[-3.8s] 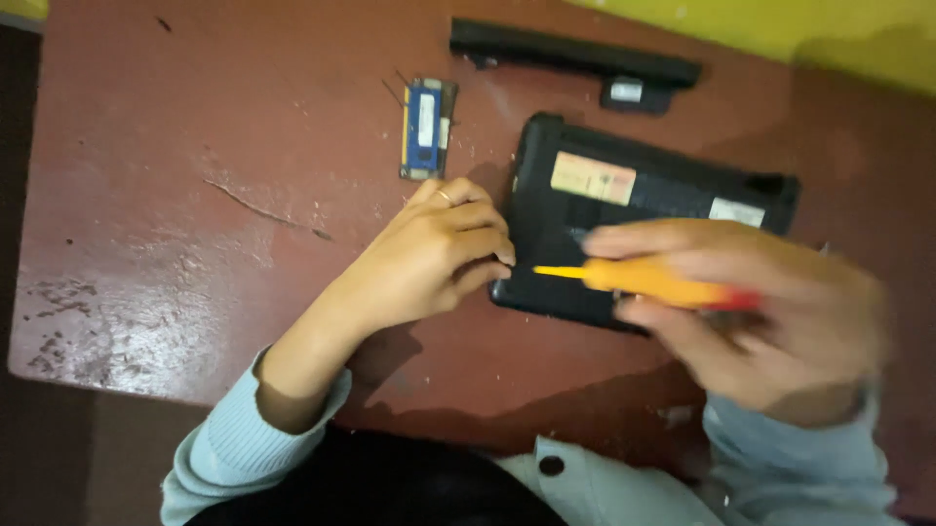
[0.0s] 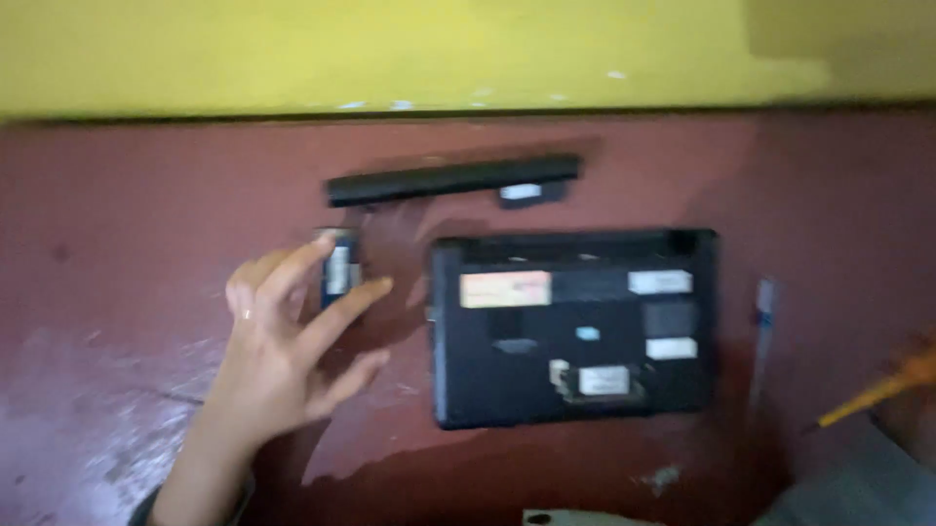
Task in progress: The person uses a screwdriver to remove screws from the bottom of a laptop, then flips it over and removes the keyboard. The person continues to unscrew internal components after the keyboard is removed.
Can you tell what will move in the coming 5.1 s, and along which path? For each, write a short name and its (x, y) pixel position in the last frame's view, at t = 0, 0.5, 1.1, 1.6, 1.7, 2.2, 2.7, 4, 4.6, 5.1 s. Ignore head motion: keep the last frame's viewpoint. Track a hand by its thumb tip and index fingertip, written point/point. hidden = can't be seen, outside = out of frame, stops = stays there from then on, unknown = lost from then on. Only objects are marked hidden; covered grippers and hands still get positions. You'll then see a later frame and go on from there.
black HP laptop: (573, 329) (573, 329) (573, 329) (572, 343) (571, 359) (756, 520) (563, 435) (584, 381) stops
orange screwdriver with red cap: (895, 384) (757, 349) (758, 338) stops
left hand: (390, 355)/(384, 290) (495, 442)/(496, 336) (522, 440)/(523, 344) (572, 443)/(559, 332) (561, 449)/(559, 338) outside/(622, 428) outside/(407, 441) (485, 487)/(437, 411) stops
right hand: (927, 288)/outside (740, 324)/(770, 290) (771, 327)/(804, 300) (686, 391)/(707, 344) (691, 410)/(694, 360) outside outside (639, 466)/(659, 437) (641, 479)/(676, 455) (639, 475)/(676, 445)

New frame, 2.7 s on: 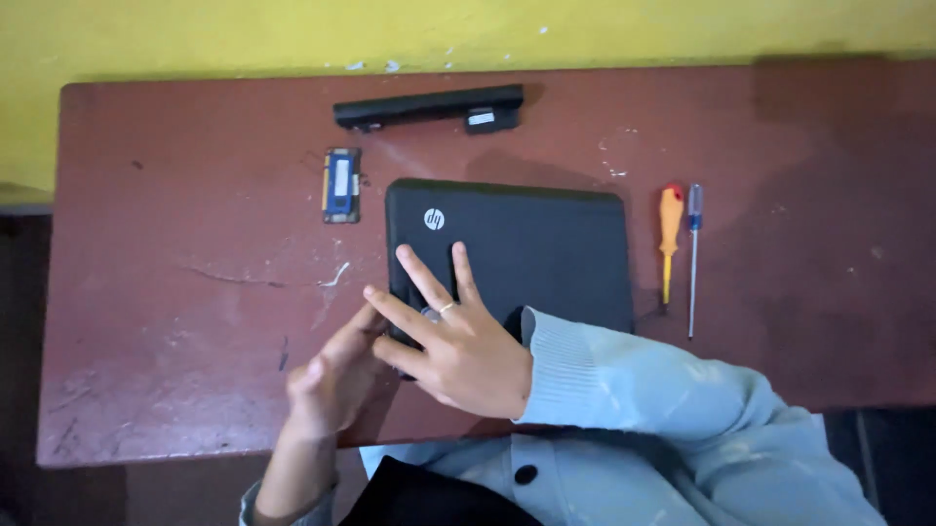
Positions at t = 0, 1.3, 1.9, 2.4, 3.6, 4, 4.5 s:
black HP laptop: (509, 278) (537, 270) (537, 270) (537, 270) (552, 256) (543, 265) (537, 267)
left hand: (342, 359)/(387, 298) (454, 356)/(413, 282) (453, 354)/(411, 283) (452, 349)/(412, 287) (460, 358)/(408, 290) (487, 366)/(414, 259) (423, 290)/(406, 253)
right hand: (404, 351)/(393, 345) (587, 338)/(601, 309) (586, 342)/(612, 314) (585, 340)/(614, 313) (700, 309)/(693, 242) (679, 306)/(676, 268) (668, 284)/(632, 266)

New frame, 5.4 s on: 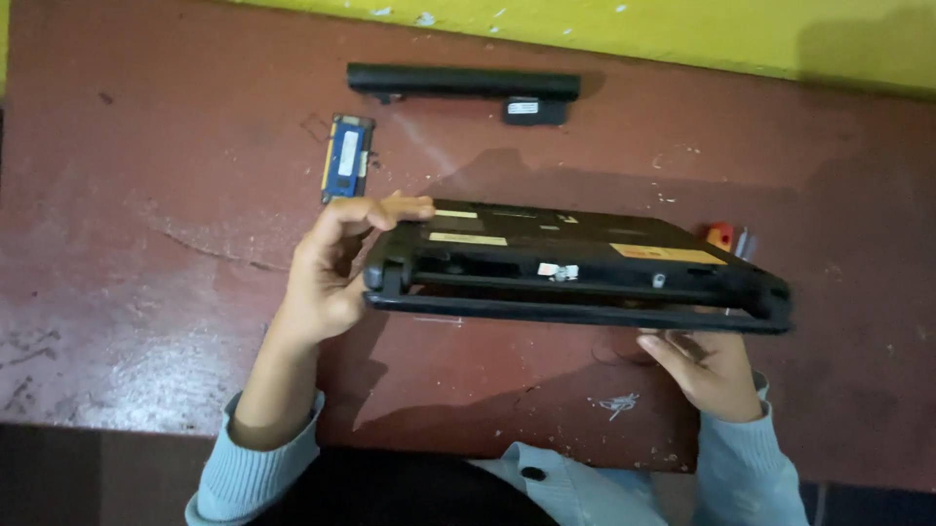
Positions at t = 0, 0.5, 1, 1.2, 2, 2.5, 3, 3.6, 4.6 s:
black HP laptop: (570, 267) (556, 279) (473, 310) (504, 302) (580, 268) (586, 269) (586, 264) (590, 260) (672, 281)
orange screwdriver with red cap: (718, 240) (718, 240) (745, 256) (886, 274) (922, 426) (840, 432) (909, 398) (880, 367) outside
left hand: (404, 262)/(394, 231) (412, 287)/(394, 235) (335, 269)/(363, 244) (365, 270)/(392, 233) (429, 318)/(428, 264) (434, 316)/(430, 267) (436, 307)/(436, 257) (443, 304)/(438, 255) (880, 396)/(914, 357)
right hand: (648, 329)/(640, 317) (804, 290)/(792, 280) (714, 284)/(750, 251) (858, 296)/(898, 267) (777, 402)/(822, 357) (785, 404)/(747, 349) (836, 403)/(765, 334) (853, 431)/(911, 421) outside/(910, 457)

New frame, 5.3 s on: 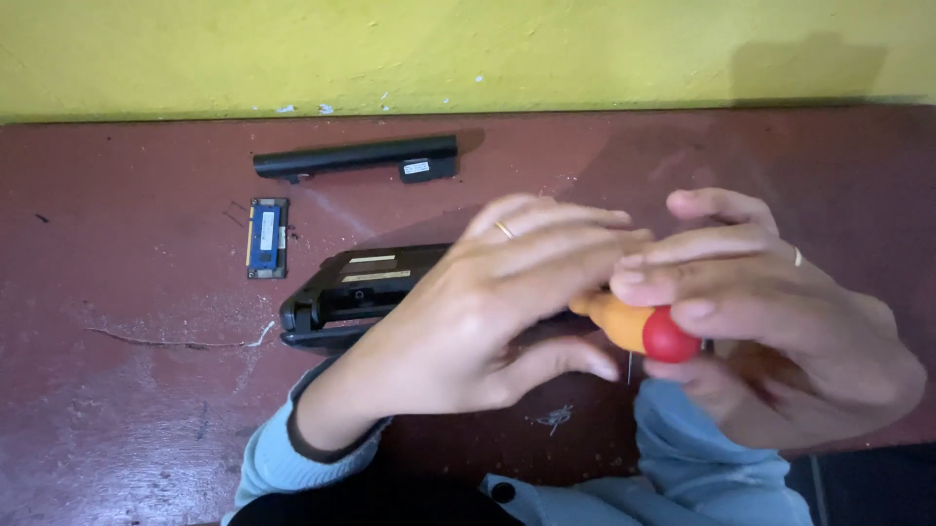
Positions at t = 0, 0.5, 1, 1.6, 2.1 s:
orange screwdriver with red cap: (626, 321) (626, 315) (628, 315) (622, 316) (607, 329)
left hand: (617, 368)/(625, 273) (611, 323)/(625, 278) (611, 307)/(605, 287) (622, 348)/(613, 263) (615, 349)/(588, 274)
right hand: (648, 365)/(670, 321) (679, 368)/(659, 303) (677, 379)/(651, 299) (628, 365)/(655, 338) (595, 379)/(618, 306)

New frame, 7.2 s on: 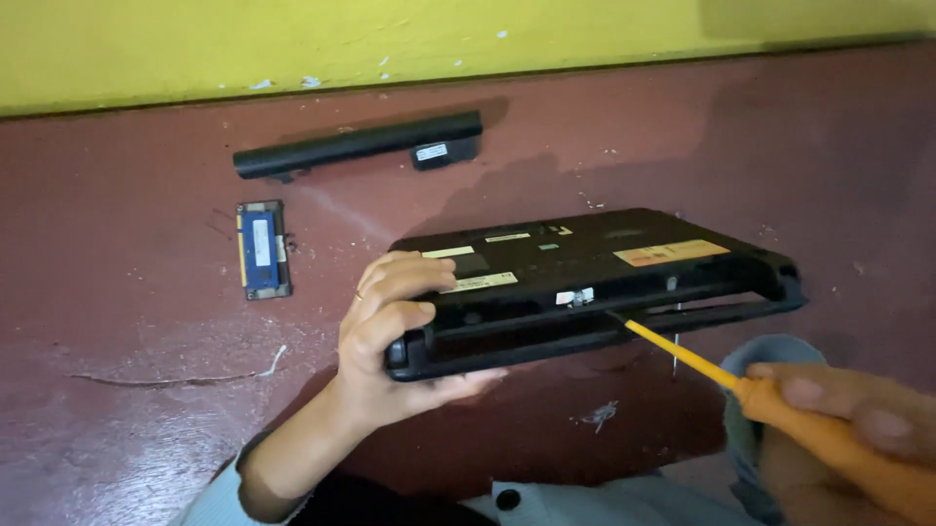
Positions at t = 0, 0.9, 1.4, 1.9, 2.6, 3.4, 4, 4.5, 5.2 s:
black HP laptop: (585, 289) (602, 292) (595, 289) (633, 302) (634, 294) stops
orange screwdriver with red cap: (782, 409) (761, 437) (768, 400) (803, 408) (777, 388) (803, 375) (801, 365) (790, 370) (788, 369)
left hand: (499, 374)/(431, 313) (512, 374)/(448, 312) (501, 374)/(439, 308) (736, 413)/(826, 337) (761, 385)/(780, 342) (773, 389)/(806, 300) (736, 343)/(824, 311) (806, 378)/(774, 302) (779, 376)/(759, 312)
right hand: (870, 438)/(802, 386) (809, 436)/(731, 364) (845, 480)/(760, 362) (812, 432)/(825, 471) (817, 479)/(848, 420) (819, 421)/(873, 427) (895, 398)/(861, 408) (846, 411)/(878, 379) (832, 400)/(923, 380)

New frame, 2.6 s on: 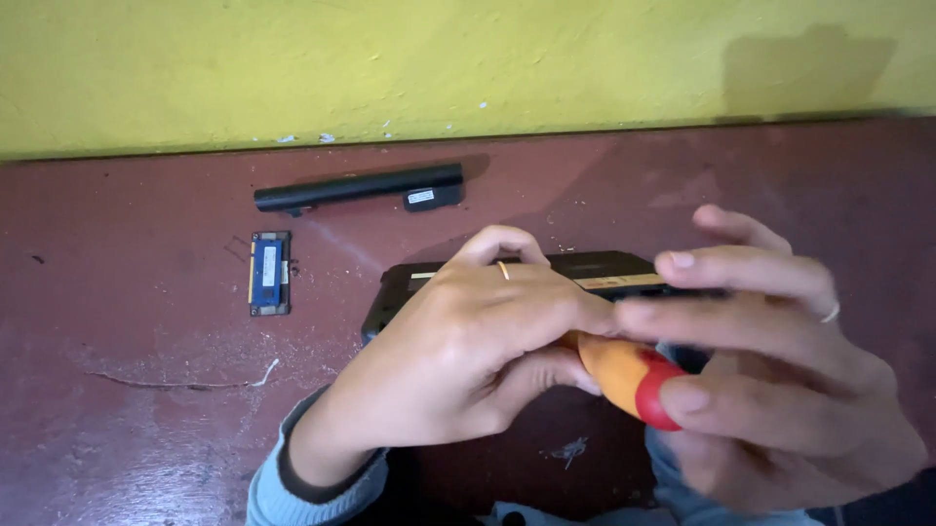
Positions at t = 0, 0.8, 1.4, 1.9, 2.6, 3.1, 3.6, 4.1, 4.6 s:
orange screwdriver with red cap: (622, 370) (641, 360) (643, 353) (627, 353) (630, 355) (634, 342) (629, 337) (629, 335) (640, 292)
left hand: (607, 366)/(620, 330) (602, 362)/(628, 294) (593, 334)/(643, 303) (621, 352)/(615, 299) (620, 358)/(608, 308) (606, 344)/(611, 297) (611, 352)/(628, 284) (608, 341)/(619, 269) (492, 307)/(527, 288)
right hand: (659, 452)/(671, 396) (677, 411)/(692, 403) (720, 384)/(691, 390) (681, 394)/(685, 359) (675, 387)/(711, 356) (697, 381)/(709, 359) (679, 379)/(687, 343) (682, 377)/(697, 361) (641, 322)/(711, 260)

